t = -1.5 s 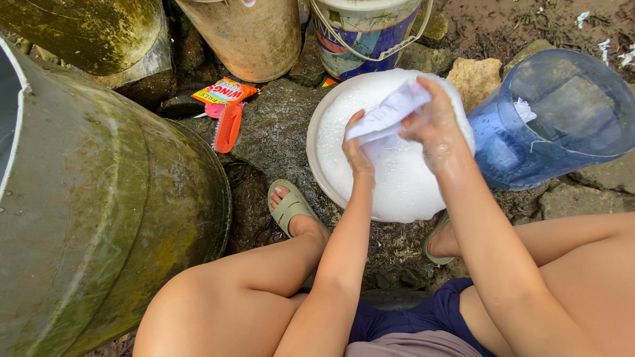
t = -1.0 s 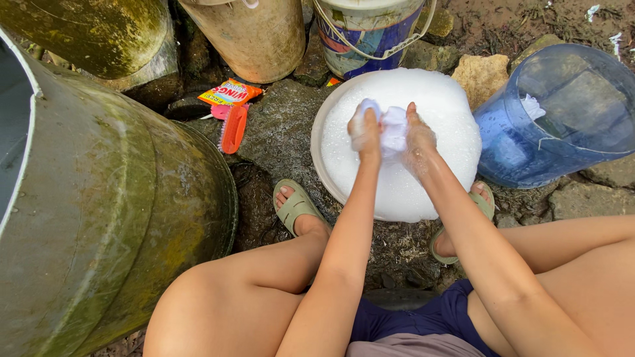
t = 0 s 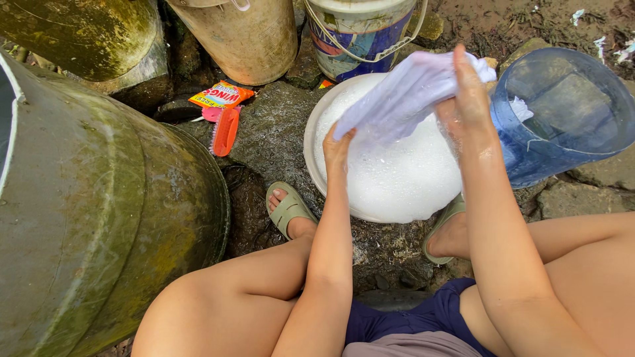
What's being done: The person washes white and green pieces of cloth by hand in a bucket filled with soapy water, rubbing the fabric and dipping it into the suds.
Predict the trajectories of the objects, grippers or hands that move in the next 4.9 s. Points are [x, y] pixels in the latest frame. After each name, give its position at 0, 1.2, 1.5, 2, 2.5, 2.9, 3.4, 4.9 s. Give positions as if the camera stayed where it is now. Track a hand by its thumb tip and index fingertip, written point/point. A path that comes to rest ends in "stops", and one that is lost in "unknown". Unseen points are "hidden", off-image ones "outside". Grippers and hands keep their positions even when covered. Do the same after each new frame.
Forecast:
white cloth: [412, 91] [407, 91] [389, 135] [388, 126] [392, 120] [390, 126] [398, 116] [412, 123]
left hand: [364, 124]/[355, 110] [360, 127]/[356, 117] [425, 99]/[426, 108] [365, 122]/[355, 108] [380, 120]/[370, 104] [411, 106]/[406, 102] [360, 114]/[363, 115] [406, 123]/[404, 112]
right hand: [452, 50]/[426, 58] [438, 64]/[425, 64] [404, 109]/[385, 107] [411, 94]/[396, 103] [419, 102]/[409, 108] [387, 137]/[390, 119] [421, 103]/[422, 82] [427, 116]/[430, 112]

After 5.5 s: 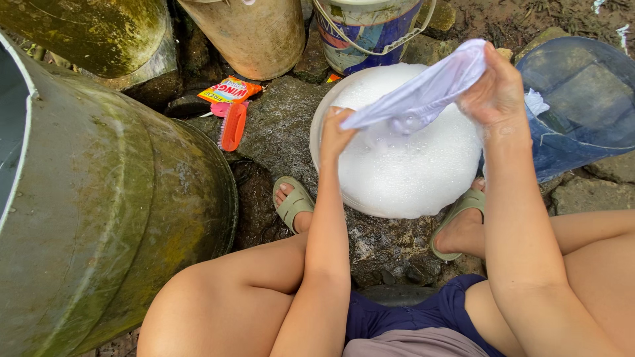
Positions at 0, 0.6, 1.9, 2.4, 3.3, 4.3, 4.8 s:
white cloth: [422, 94] [397, 131] [382, 125] [382, 105] [381, 119] [391, 124] [397, 118]
left hand: [377, 128]/[365, 105] [386, 104]/[384, 99] [345, 102]/[337, 115] [387, 102]/[395, 103] [372, 118]/[386, 112] [372, 146]/[364, 107] [404, 97]/[398, 97]
right hand: [472, 48]/[452, 55] [406, 103]/[399, 108] [418, 99]/[409, 107] [380, 143]/[377, 100] [370, 138]/[371, 121] [399, 106]/[398, 107] [406, 91]/[388, 98]

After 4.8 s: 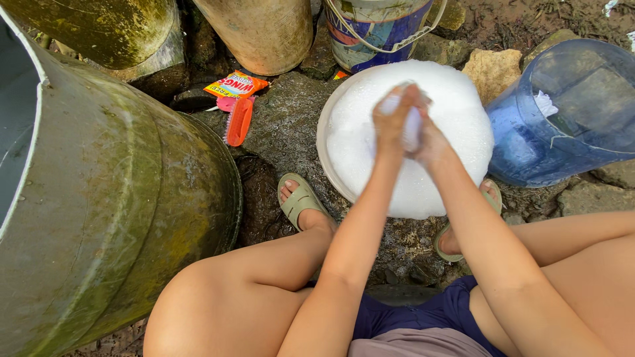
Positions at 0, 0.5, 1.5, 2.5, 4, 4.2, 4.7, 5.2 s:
white cloth: [409, 119] [415, 129] [401, 113] [401, 122] [424, 80] [420, 111] [404, 108] [412, 105]
left hand: [418, 98]/[411, 98] [437, 121]/[429, 118] [398, 99]/[383, 85] [389, 99]/[384, 94] [370, 114]/[366, 104] [396, 92]/[400, 92] [416, 104]/[394, 63] [426, 100]/[418, 100]
right hand: [419, 92]/[400, 99] [418, 104]/[410, 118] [434, 89]/[413, 93] [400, 106]/[411, 102] [477, 42]/[453, 49] [449, 79]/[430, 86] [405, 94]/[405, 98] [422, 84]/[407, 102]

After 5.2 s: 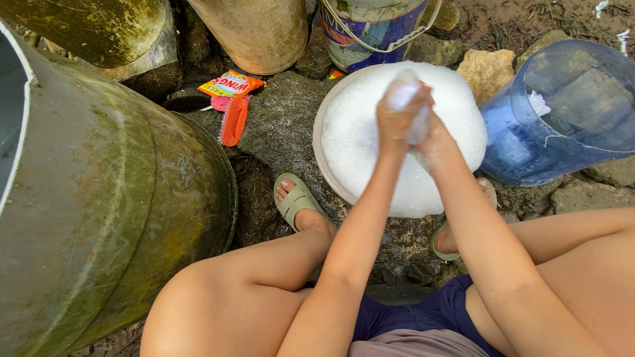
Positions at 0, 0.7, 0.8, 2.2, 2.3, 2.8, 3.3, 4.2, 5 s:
white cloth: [409, 104] [409, 113] [417, 106] [396, 104] [405, 110] [391, 127] [388, 107] [379, 107] [386, 95]
left hand: [423, 100]/[415, 99] [396, 96]/[385, 71] [400, 129]/[384, 89] [356, 106]/[362, 94] [399, 90]/[403, 86] [408, 96]/[413, 106] [381, 111]/[363, 96] [349, 111]/[355, 99] [371, 132]/[374, 128]
right hand: [420, 83]/[404, 101] [431, 81]/[411, 94] [439, 72]/[422, 83] [435, 66]/[410, 77] [423, 84]/[402, 95] [404, 107]/[395, 112] [410, 89]/[390, 102] [401, 114]/[407, 93] [391, 138]/[388, 119]

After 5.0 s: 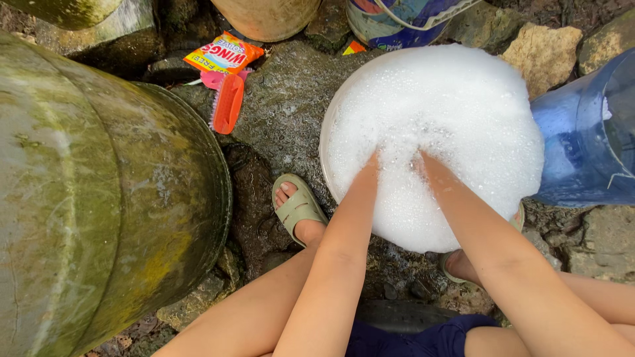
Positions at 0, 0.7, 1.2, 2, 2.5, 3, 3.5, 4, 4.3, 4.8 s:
white cloth: [419, 132] [429, 117] [382, 183] [460, 187] [456, 160] [535, 146] [634, 121] outside stops
left hand: [389, 148]/[393, 142] [416, 101]/[421, 82] [365, 131]/[390, 136] [479, 148]/[476, 149] [506, 229]/[511, 233] [554, 164]/[543, 162] [627, 108]/[616, 99] [527, 120]/[538, 114] [389, 163]/[392, 157] [391, 161]/[403, 158]
right hand: [412, 156]/[410, 130] [398, 153]/[406, 118] [388, 206]/[357, 174] [446, 126]/[429, 118] [421, 150]/[428, 152] [470, 136]/[469, 117] [491, 132]/[486, 123] [438, 164]/[442, 152] [440, 173]/[440, 166] [440, 140]/[432, 136]

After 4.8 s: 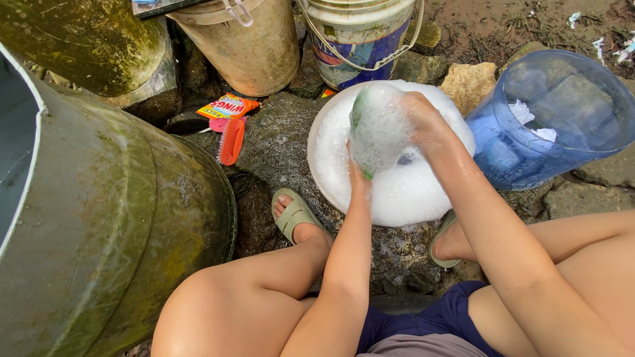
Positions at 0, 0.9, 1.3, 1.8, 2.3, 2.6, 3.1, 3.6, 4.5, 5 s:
green cloth with dark trim: [375, 129] [383, 132] [371, 117] [373, 119] [383, 134] [386, 138] [388, 139] [364, 131] [383, 135] hidden
left hand: [362, 136]/[372, 135] [350, 97]/[348, 106] [375, 100]/[375, 90] [371, 120]/[352, 95] [370, 118]/[369, 122] [375, 116]/[377, 127] [384, 119]/[379, 121] [355, 110]/[353, 116] [335, 112]/[334, 110] [371, 152]/[366, 144]
right hand: [391, 108]/[386, 110] [401, 107]/[399, 110] [379, 123]/[388, 100] [388, 110]/[390, 106] [382, 119]/[387, 119] [380, 124]/[388, 121] [393, 116]/[386, 119] [376, 133]/[380, 139] [407, 105]/[423, 114] [399, 153]/[396, 148]

